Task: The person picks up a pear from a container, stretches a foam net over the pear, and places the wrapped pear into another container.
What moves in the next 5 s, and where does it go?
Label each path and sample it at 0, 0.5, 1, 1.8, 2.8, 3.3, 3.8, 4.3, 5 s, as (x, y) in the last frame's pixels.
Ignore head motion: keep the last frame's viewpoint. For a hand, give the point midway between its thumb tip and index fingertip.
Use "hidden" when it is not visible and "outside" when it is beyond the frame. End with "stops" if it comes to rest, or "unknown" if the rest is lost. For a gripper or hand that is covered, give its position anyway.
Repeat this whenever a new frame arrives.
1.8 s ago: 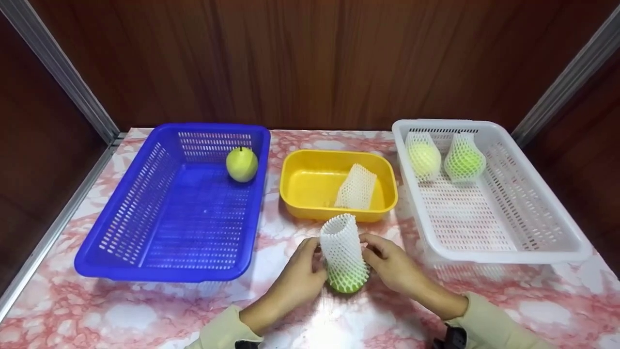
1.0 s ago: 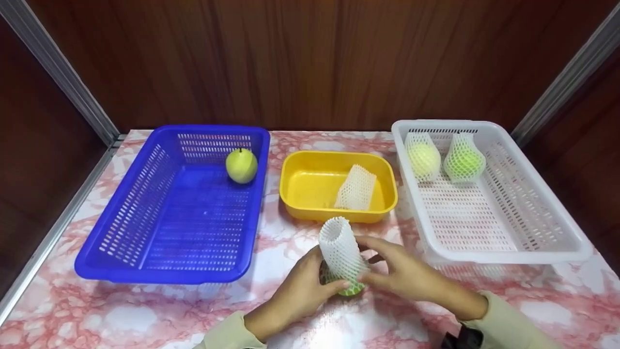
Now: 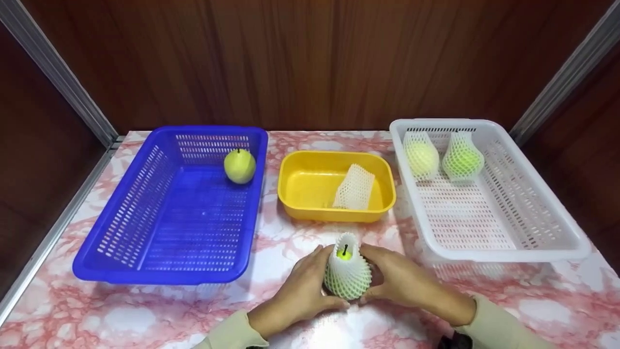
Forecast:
green pear: (347, 276) (347, 275) (347, 276) (347, 274) (344, 241) stops
white foam net: (347, 269) (347, 272) (347, 275) (347, 272) (344, 239) (343, 239) (343, 237) stops
left hand: (346, 272) (352, 263) (350, 269) (350, 268) (345, 236) (344, 234) (331, 225) stops
right hand: (359, 276) (357, 264) (359, 270) (359, 270) (363, 243) (360, 240) (368, 234) stops

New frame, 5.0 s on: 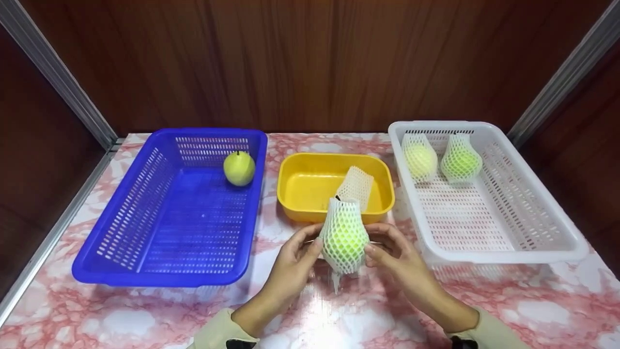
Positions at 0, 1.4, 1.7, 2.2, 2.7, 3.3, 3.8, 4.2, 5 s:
green pear: (345, 238) (342, 240) (344, 242) (345, 240) (347, 244) (348, 255) (349, 258) (372, 240) (431, 177)
white foam net: (345, 236) (342, 236) (344, 239) (345, 237) (347, 241) (349, 252) (351, 255) (377, 235) (440, 172)
left hand: (330, 229) (329, 231) (335, 233) (329, 232) (337, 236) (345, 248) (347, 248) (345, 229) (415, 239)
right hand: (370, 234) (370, 232) (364, 237) (371, 236) (362, 238) (360, 248) (360, 252) (389, 231) (444, 172)

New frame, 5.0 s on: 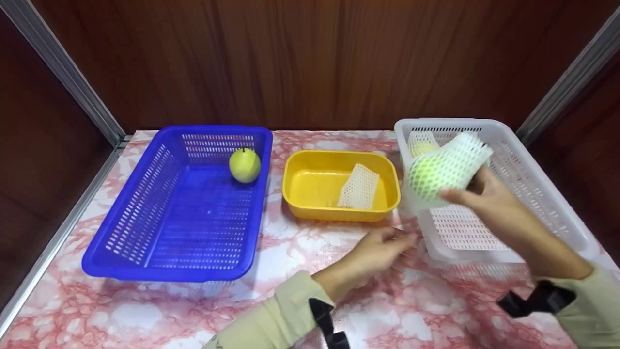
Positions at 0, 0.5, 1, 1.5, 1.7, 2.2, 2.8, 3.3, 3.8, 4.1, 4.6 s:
green pear: (438, 174) (452, 137) (448, 162) (439, 193) stops
white foam net: (447, 170) (458, 133) (449, 157) (438, 187) (435, 186) (435, 184) (437, 185) stops
left hand: (421, 237) (444, 242) (444, 241) (446, 242) (446, 241) (445, 242) (445, 243) (443, 244) (436, 241) (414, 231) (334, 164)
right hand: (451, 169) (456, 135) (450, 160) (440, 191) (436, 190) (434, 186) (437, 186) (446, 171) (446, 169) (446, 157) (415, 165)

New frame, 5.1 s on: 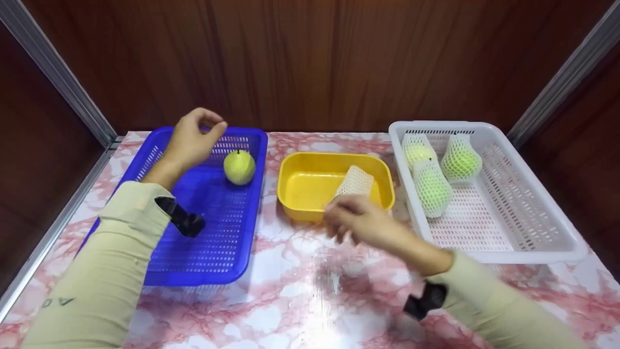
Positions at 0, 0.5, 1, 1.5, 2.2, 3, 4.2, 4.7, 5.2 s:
yellow-green pear: (239, 167) (239, 167) (239, 167) (239, 167) (235, 172) (230, 172) (217, 152) (228, 167) (273, 222)

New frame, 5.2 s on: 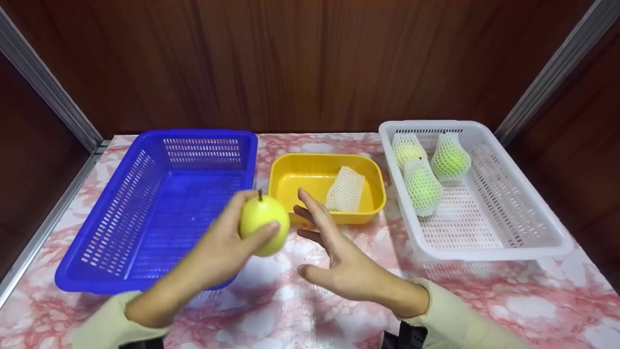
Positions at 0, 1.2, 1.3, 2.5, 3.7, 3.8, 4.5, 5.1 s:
yellow-green pear: (263, 225) (309, 261) (314, 265) (332, 260) stops
left hand: (276, 204) (304, 250) (310, 255) (330, 252) (333, 256) (333, 256) (324, 256) (325, 241)
right hand: (305, 226) (315, 254) (319, 258) (339, 256) (363, 237) (368, 229) (377, 212) (378, 210)

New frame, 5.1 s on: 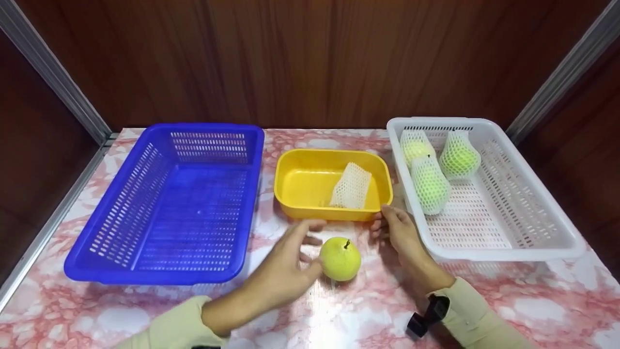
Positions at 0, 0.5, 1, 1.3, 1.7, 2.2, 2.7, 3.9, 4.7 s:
white foam net: (352, 187) (352, 187) (352, 187) (352, 187) (352, 187) (353, 186) (350, 177) (339, 144) (359, 209)
left hand: (330, 237) (333, 167) (342, 159) (338, 165) (349, 182) (343, 195) (339, 186) (329, 162) (360, 230)
right hand: (384, 208) (383, 208) (384, 208) (384, 208) (384, 207) (383, 207) (383, 208) (372, 217) (365, 209)

